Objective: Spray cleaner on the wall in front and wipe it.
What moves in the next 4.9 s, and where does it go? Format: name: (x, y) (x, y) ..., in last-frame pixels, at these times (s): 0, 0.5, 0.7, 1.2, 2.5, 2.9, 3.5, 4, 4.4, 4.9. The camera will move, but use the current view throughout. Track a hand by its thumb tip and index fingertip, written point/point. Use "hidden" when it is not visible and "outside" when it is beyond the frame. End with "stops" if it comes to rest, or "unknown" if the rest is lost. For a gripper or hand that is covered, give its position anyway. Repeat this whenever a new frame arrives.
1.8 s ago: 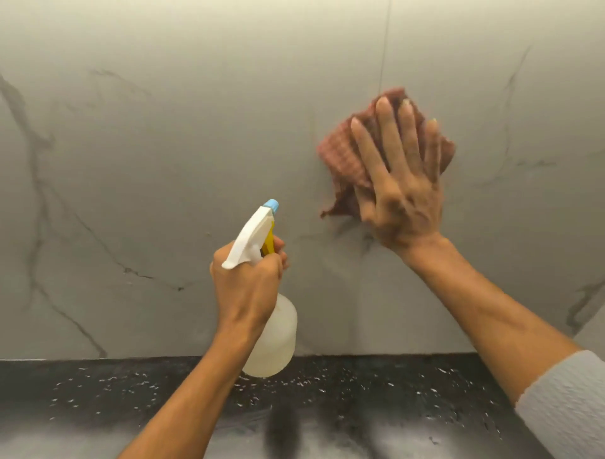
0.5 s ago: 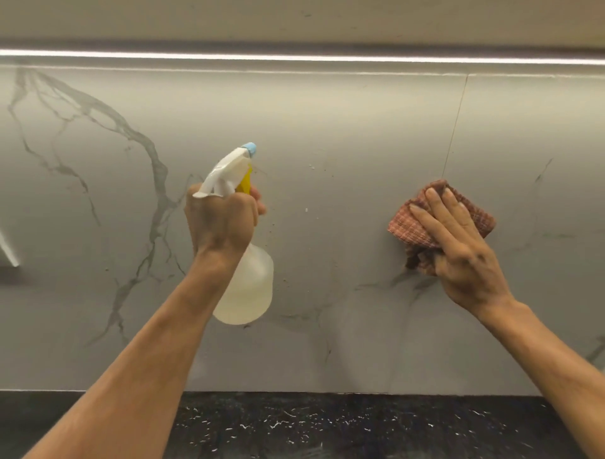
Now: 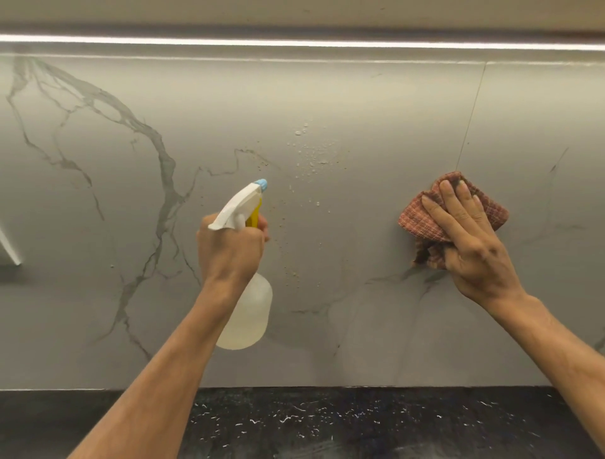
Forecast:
white spray bottle with blue nozzle: (250, 300) (219, 370) (228, 392) (236, 427) (240, 331) (219, 322) (214, 332) (217, 371) (222, 389) (230, 403)
red checkered cloth: (449, 215) (445, 217) (443, 218) (442, 218) (320, 190) (282, 199) (279, 268) (277, 309) (309, 238) (349, 305)
left hand: (253, 243)/(266, 232) (227, 315)/(242, 302) (242, 336)/(254, 329) (253, 367)/(264, 367) (239, 282)/(248, 272) (216, 277)/(225, 263) (212, 284)/(220, 273) (220, 325)/(229, 314) (223, 337)/(232, 326) (233, 353)/(243, 341)
right hand: (452, 237)/(433, 196) (444, 242)/(430, 197) (441, 242)/(429, 197) (440, 239)/(428, 194) (302, 202)/(297, 162) (277, 221)/(247, 181) (279, 281)/(245, 258) (281, 318)/(248, 301) (300, 247)/(281, 219) (339, 311)/(319, 290)

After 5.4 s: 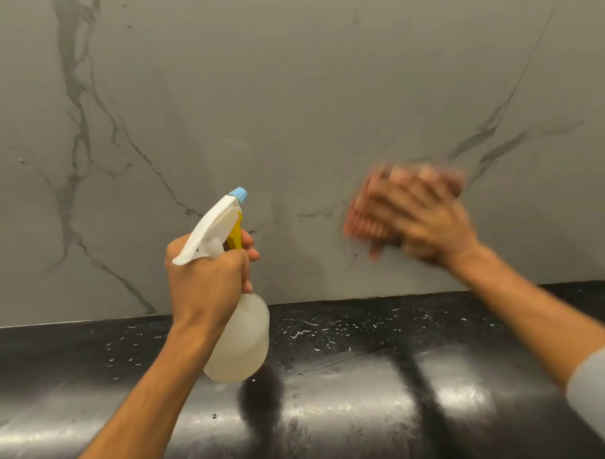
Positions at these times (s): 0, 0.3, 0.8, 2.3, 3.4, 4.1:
white spray bottle with blue nozzle: (242, 326) (282, 309) (300, 332) (140, 202) (68, 154) (48, 229)
red checkered cloth: (399, 203) (353, 127) outside outside (329, 36) outside
left hand: (243, 262)/(253, 247) (276, 252)/(285, 238) (281, 270)/(301, 258) (122, 116)/(141, 94) (47, 28)/outside (56, 146)/(74, 122)
right hand: (390, 213)/(363, 190) (323, 155)/(321, 102) (441, 32)/outside (234, 29)/outside (337, 71)/(268, 21) outside

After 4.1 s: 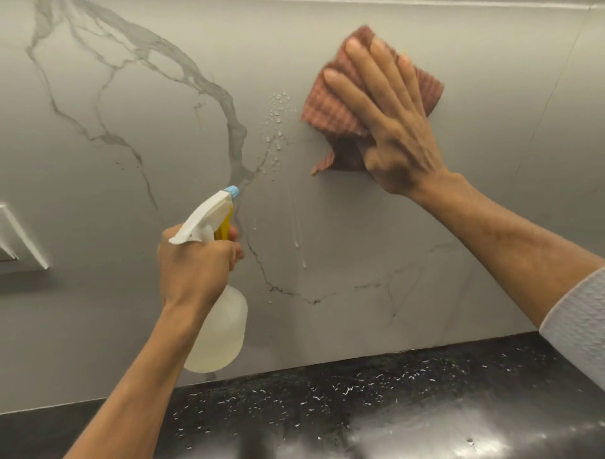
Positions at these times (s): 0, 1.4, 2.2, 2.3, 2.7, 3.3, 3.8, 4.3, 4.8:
white spray bottle with blue nozzle: (221, 318) (227, 338) (229, 379) (225, 380) (194, 388) (178, 404) (159, 378) (149, 368) (152, 389)
red checkered cloth: (367, 98) (281, 286) (294, 308) (297, 247) (263, 357) (228, 300) (190, 230) (196, 296) (231, 317)
left hand: (227, 259)/(238, 242) (220, 274)/(230, 267) (226, 309)/(234, 306) (224, 309)/(231, 307) (195, 322)/(201, 316) (174, 339)/(179, 334) (155, 307)/(160, 304) (151, 296)/(151, 302) (157, 316)/(163, 319)
right hand: (361, 119)/(342, 64) (254, 299)/(255, 267) (266, 317)/(278, 290) (268, 251)/(289, 219) (275, 363)/(234, 367) (225, 306)/(192, 295) (169, 238)/(166, 203) (164, 309)/(157, 281) (215, 327)/(201, 302)

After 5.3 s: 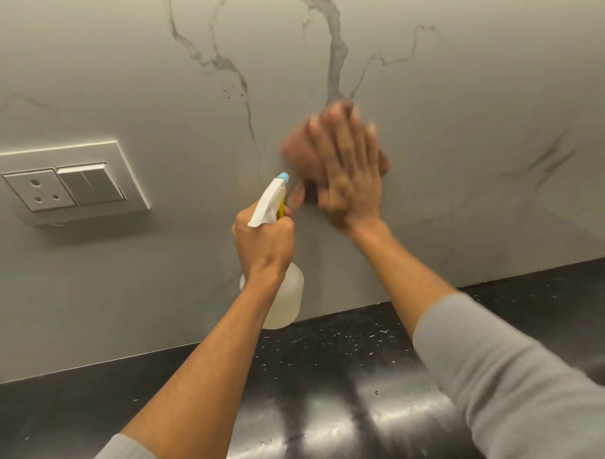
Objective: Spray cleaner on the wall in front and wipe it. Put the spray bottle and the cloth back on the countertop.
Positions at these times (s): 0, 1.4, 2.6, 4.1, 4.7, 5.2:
white spray bottle with blue nozzle: (287, 288) (269, 284) (305, 263) (398, 314) (558, 318) (578, 283)
red checkered cloth: (333, 154) (305, 233) (391, 87) (465, 290) (580, 300) outside
left hand: (280, 224)/(285, 223) (256, 223)/(266, 222) (292, 201)/(301, 198) (384, 258)/(389, 255) (542, 257)/(547, 254) (563, 230)/(581, 224)
right hand: (319, 165)/(321, 125) (301, 241)/(264, 234) (377, 84)/(387, 36) (478, 317)/(460, 283) (600, 303)/(577, 273) outside

